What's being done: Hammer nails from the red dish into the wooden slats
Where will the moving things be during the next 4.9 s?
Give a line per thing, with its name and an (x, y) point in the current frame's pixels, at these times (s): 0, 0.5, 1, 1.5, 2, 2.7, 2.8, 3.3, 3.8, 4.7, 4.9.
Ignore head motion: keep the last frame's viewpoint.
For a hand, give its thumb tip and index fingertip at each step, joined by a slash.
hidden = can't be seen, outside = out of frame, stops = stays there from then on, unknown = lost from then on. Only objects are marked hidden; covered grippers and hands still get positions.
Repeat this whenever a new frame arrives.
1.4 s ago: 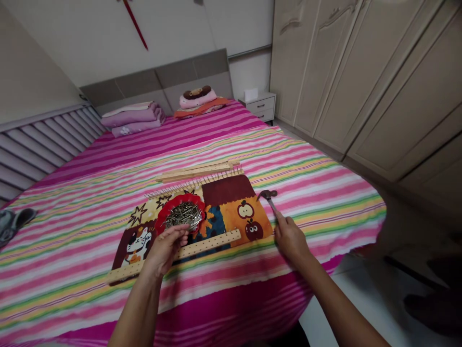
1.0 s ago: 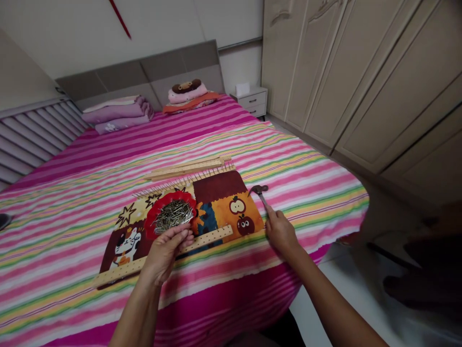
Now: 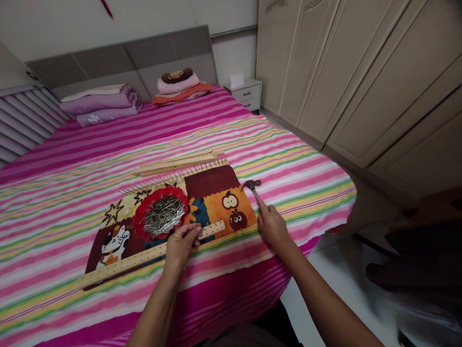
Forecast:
claw hammer with black grip: (260, 202) (260, 202) (246, 234) (222, 251) (259, 200) (256, 201) (256, 201) (256, 201) (256, 202) (259, 206) (232, 237)
steel nail: hidden hidden hidden hidden hidden hidden (153, 218) (175, 224) (193, 230) (198, 231) (198, 232)
left hand: (203, 226)/(201, 226) (205, 226)/(203, 226) (204, 229)/(205, 229) (204, 230)/(205, 233) (196, 230)/(198, 228) (156, 219)/(157, 222) (154, 218)/(152, 218) (175, 231)/(173, 224) (195, 228)/(191, 228) (198, 231)/(198, 232) (197, 231)/(198, 233)
right hand: (262, 214)/(259, 200) (262, 214)/(259, 200) (253, 247)/(244, 228) (231, 264)/(216, 241) (260, 209)/(258, 197) (260, 212)/(256, 200) (260, 212)/(256, 200) (260, 212)/(256, 198) (260, 213)/(255, 199) (261, 216)/(255, 202) (241, 249)/(230, 230)

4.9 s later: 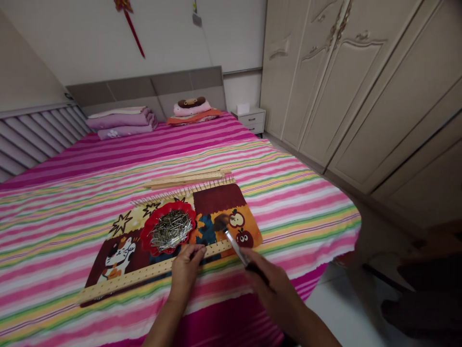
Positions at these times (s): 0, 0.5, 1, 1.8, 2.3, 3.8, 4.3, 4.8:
claw hammer with black grip: (242, 256) (224, 268) (259, 222) (259, 223) (260, 223) (260, 223) (255, 243) (218, 273)
steel nail: hidden hidden hidden hidden (168, 239) (197, 249) (199, 249) hidden
left hand: (205, 248)/(205, 251) (204, 249)/(205, 254) (173, 243)/(176, 240) (172, 244)/(172, 246) (170, 238)/(169, 241) (199, 249)/(195, 250) (199, 251)/(198, 253) (198, 252)/(196, 258)
right hand: (250, 270)/(239, 248) (232, 281)/(217, 257) (264, 232)/(259, 221) (262, 234)/(260, 222) (262, 234)/(260, 221) (263, 234)/(260, 221) (259, 253)/(251, 235) (225, 286)/(209, 264)

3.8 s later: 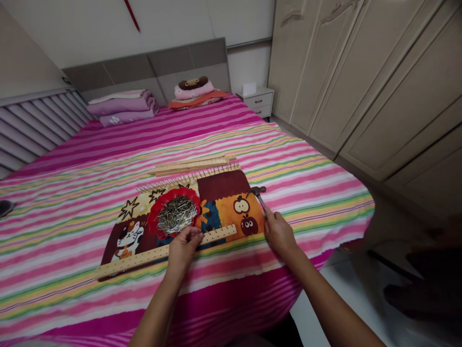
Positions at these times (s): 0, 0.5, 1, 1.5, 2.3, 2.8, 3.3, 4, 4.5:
claw hammer with black grip: (265, 209) (260, 229) (222, 257) (263, 208) (262, 208) (262, 209) (262, 209) (250, 229) (216, 257)
steel nail: hidden hidden hidden hidden (167, 216) (189, 228) (195, 233) (198, 235) hidden
left hand: (204, 233)/(200, 234) (203, 235)/(203, 237) (203, 236)/(201, 241) (190, 234)/(193, 232) (171, 221)/(170, 218) (192, 232)/(189, 230) (199, 233)/(193, 235) (198, 237)/(197, 240) (198, 237)/(198, 240)
right hand: (268, 220)/(265, 207) (264, 238)/(256, 221) (229, 269)/(214, 248) (266, 217)/(261, 206) (266, 220)/(262, 208) (266, 221)/(263, 208) (266, 221)/(263, 207) (253, 239)/(246, 222) (224, 267)/(209, 251)

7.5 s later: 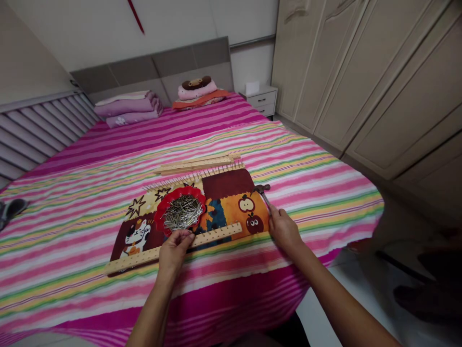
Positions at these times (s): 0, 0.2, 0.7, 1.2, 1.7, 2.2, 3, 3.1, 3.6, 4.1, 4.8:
claw hammer with black grip: (269, 206) (269, 205) (269, 206) (220, 257) (220, 243) (267, 203) stops
steel nail: hidden hidden hidden hidden hidden hidden (165, 215) (166, 215) (178, 230) (186, 237) (190, 239)
left hand: (196, 234)/(191, 235) (196, 234)/(191, 234) (196, 236)/(194, 236) (194, 238)/(196, 241) (196, 238)/(198, 241) (165, 228)/(170, 226) (167, 220)/(165, 218) (166, 221)/(165, 217) (179, 231)/(178, 231) (186, 237)/(184, 238) (190, 240)/(190, 242)
right hand: (271, 216)/(270, 204) (272, 217)/(270, 205) (273, 216)/(269, 205) (232, 268)/(217, 251) (226, 251)/(216, 234) (271, 211)/(267, 201) stops

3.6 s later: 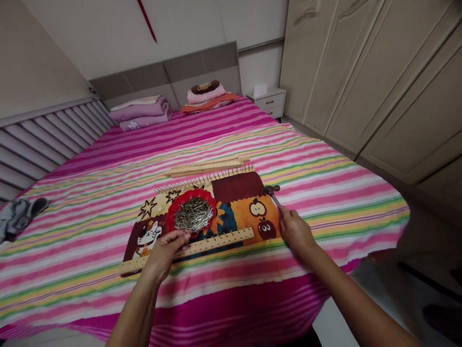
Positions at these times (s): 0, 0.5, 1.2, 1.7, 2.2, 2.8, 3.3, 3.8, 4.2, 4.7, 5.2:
claw hammer with black grip: (279, 207) (279, 208) (281, 209) (219, 272) (219, 259) (294, 248) (296, 242) (290, 218) stops
wooden slat with rows of holes: (189, 250) (189, 250) (189, 250) (189, 250) (189, 250) (178, 253) (189, 252) stops
steel nail: (190, 232) (197, 240) (201, 243) hidden hidden hidden hidden hidden hidden hidden hidden
steel nail: hidden hidden hidden hidden hidden hidden hidden hidden (188, 208) (199, 243) (203, 239)
left hand: (191, 234)/(189, 233) (197, 240)/(195, 241) (201, 243)/(200, 246) (200, 244)/(203, 246) (201, 243)/(204, 244) (176, 258)/(175, 249) (188, 256)/(187, 247) (181, 218)/(183, 218) (186, 207)/(187, 210) (198, 242)/(198, 243) (203, 240)/(204, 241)
right hand: (282, 217)/(281, 206) (283, 217)/(281, 206) (284, 217)/(280, 206) (225, 283)/(213, 263) (224, 269)/(216, 248) (293, 253)/(294, 238) (295, 248)/(295, 232) (292, 226)/(290, 216) stops

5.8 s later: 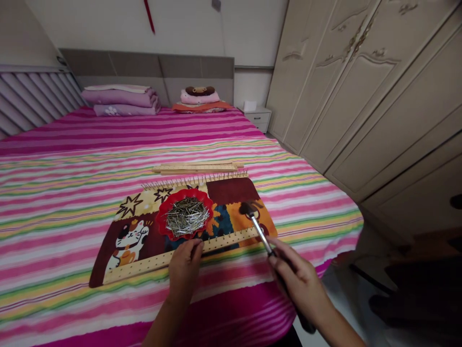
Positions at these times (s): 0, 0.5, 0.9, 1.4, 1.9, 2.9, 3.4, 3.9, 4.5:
claw hammer with black grip: (269, 249) (229, 265) (259, 233) (275, 221) (275, 221) (275, 219) (276, 221) (275, 221) (252, 253)
steel nail: hidden hidden hidden hidden hidden (183, 239) (192, 239) (195, 244) (196, 245)
left hand: (202, 244)/(202, 244) (203, 244)/(204, 244) (203, 244)/(204, 244) (184, 239)/(187, 235) (191, 217)/(192, 218) (182, 245)/(183, 240) (193, 242)/(189, 239) (195, 243)/(194, 243) (196, 245)/(198, 246)
right hand: (272, 255)/(264, 238) (235, 276)/(222, 257) (262, 241)/(256, 224) (279, 230)/(275, 219) (279, 230)/(275, 219) (278, 230)/(276, 219) (277, 230)/(276, 218) (277, 230)/(276, 219) (255, 257)/(246, 242)

